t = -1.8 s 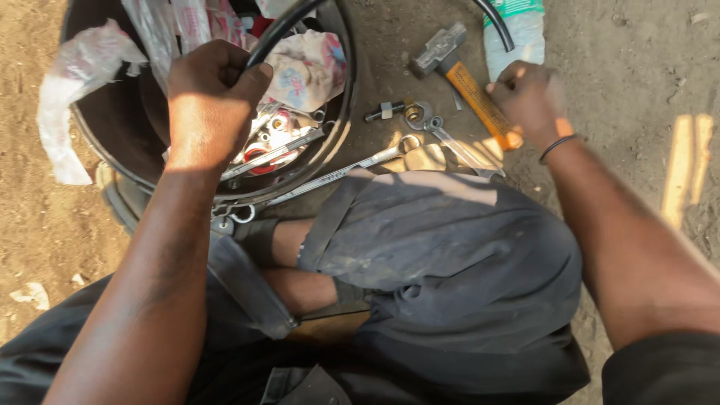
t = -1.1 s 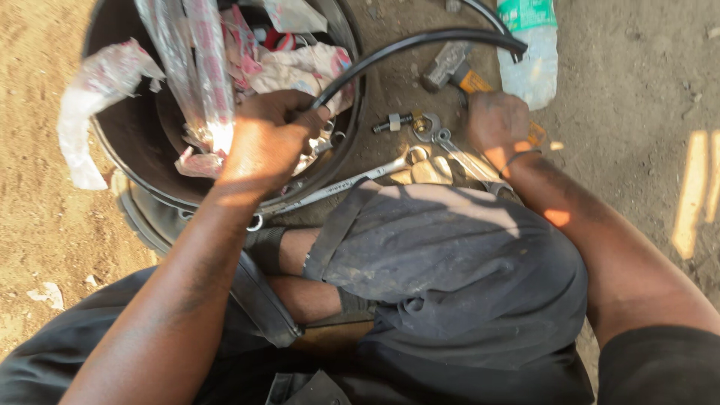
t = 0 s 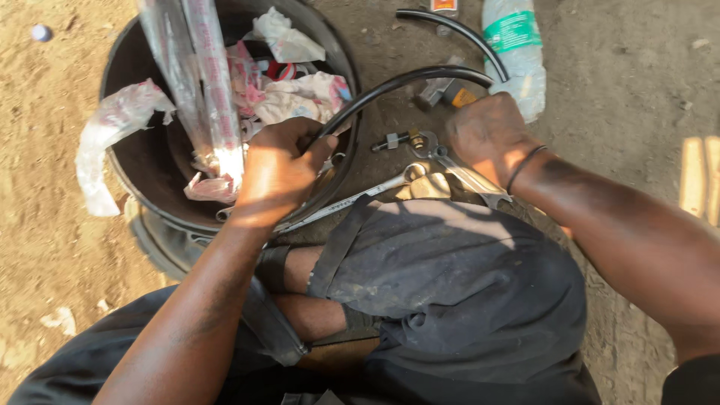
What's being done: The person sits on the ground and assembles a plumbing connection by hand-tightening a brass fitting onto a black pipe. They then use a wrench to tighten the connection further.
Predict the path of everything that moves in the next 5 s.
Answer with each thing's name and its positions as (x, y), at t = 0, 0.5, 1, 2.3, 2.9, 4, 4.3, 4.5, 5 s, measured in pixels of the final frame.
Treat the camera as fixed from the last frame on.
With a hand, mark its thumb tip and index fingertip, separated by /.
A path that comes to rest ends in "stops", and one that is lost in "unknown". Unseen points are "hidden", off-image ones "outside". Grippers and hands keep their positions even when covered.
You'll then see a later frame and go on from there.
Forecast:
long black pipe: (394, 83) (341, 55) (316, 45) (382, 85) (377, 84) (382, 75) stops
thin metal saw blade: hidden (378, 142) (355, 110) (399, 62) (387, 69) (387, 66) stops
left hand: (328, 145)/(319, 143) (331, 143)/(326, 134) (326, 142)/(326, 146) (358, 83)/(359, 92) (372, 74)/(365, 81) (369, 80)/(369, 67) (369, 79)/(369, 67) (372, 78)/(368, 70) (371, 79)/(366, 64)
right hand: (458, 131)/(467, 136) (397, 130)/(409, 117) (371, 94)/(366, 92) (402, 75)/(407, 83) (395, 88)/(403, 88) (395, 84)/(400, 80) stops

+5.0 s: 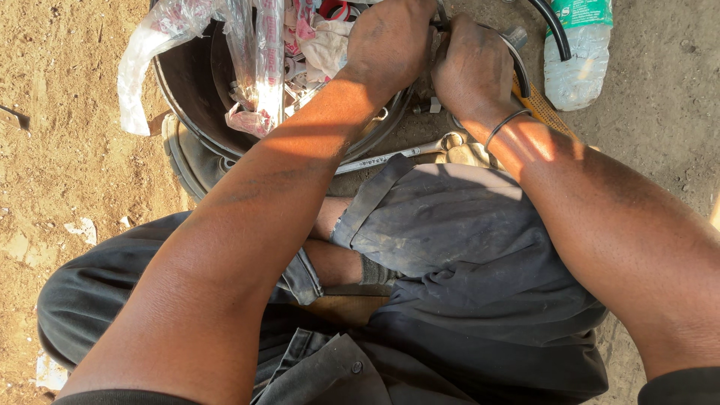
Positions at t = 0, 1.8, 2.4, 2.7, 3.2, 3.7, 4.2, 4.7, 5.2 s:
long black pipe: (439, 26) (439, 25) (439, 22) (438, 23) (435, 24) (437, 26) (433, 28) (488, 31) (487, 29)
left hand: (422, 32)/(420, 13) (432, 22)/(427, 10) (434, 33)/(430, 20) (427, 30)/(422, 13) (437, 32)/(424, 15) (423, 28)/(418, 21) (429, 34)/(419, 24) stops
right hand: (446, 40)/(454, 39) (451, 37)/(461, 36) (451, 33)/(459, 41) (452, 37)/(458, 41) (439, 32)/(447, 36) (440, 42)/(447, 43) (435, 34)/(442, 32) (432, 33)/(447, 37) (447, 44)/(453, 43)

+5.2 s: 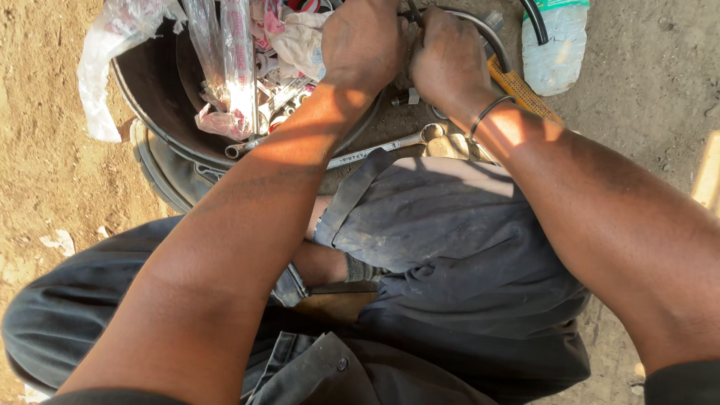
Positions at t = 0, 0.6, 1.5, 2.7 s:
long black pipe: (461, 15) (472, 14) (494, 35) (478, 13)
right hand: (421, 32)/(428, 30) (415, 27)/(423, 20) (417, 22)/(419, 15) (423, 33)/(420, 24)

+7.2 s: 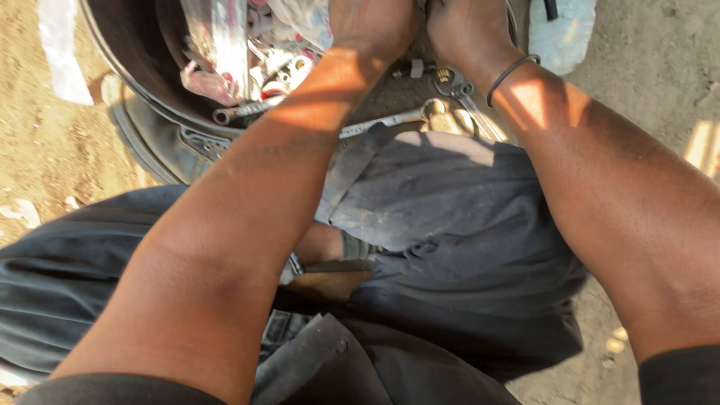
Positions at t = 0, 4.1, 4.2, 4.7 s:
long black pipe: hidden (523, 7) (522, 2) outside

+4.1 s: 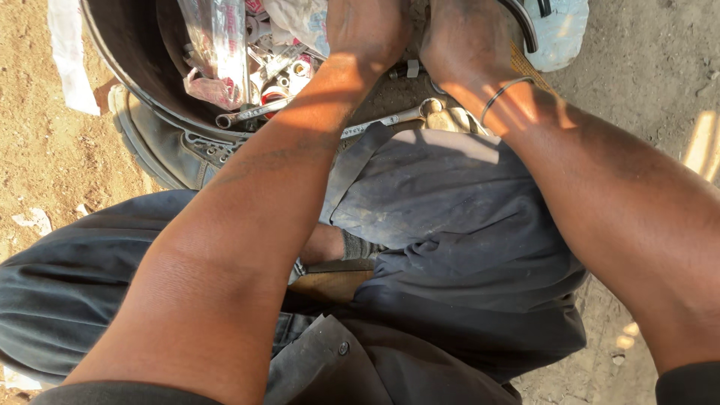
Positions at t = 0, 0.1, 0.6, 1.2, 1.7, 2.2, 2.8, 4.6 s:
long black pipe: (513, 9) (513, 4) outside outside outside (540, 3) (546, 10) outside
right hand: (435, 16)/(436, 6) (435, 19)/(434, 5) (420, 8)/(430, 7) (421, 2)/outside outside (426, 12)/(431, 9) (426, 13)/outside outside

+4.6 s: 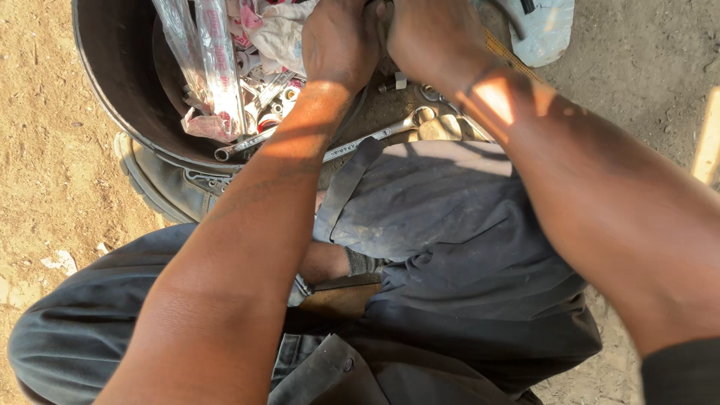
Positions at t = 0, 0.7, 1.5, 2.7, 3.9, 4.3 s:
long black pipe: (503, 10) outside outside outside outside outside
thin metal saw blade: hidden (396, 3) hidden (412, 9) outside outside
right hand: (395, 20)/(406, 14) (406, 34)/(412, 25) (392, 10)/(399, 5) (420, 34)/(428, 35) (408, 30)/(412, 20) (402, 24)/(410, 18)

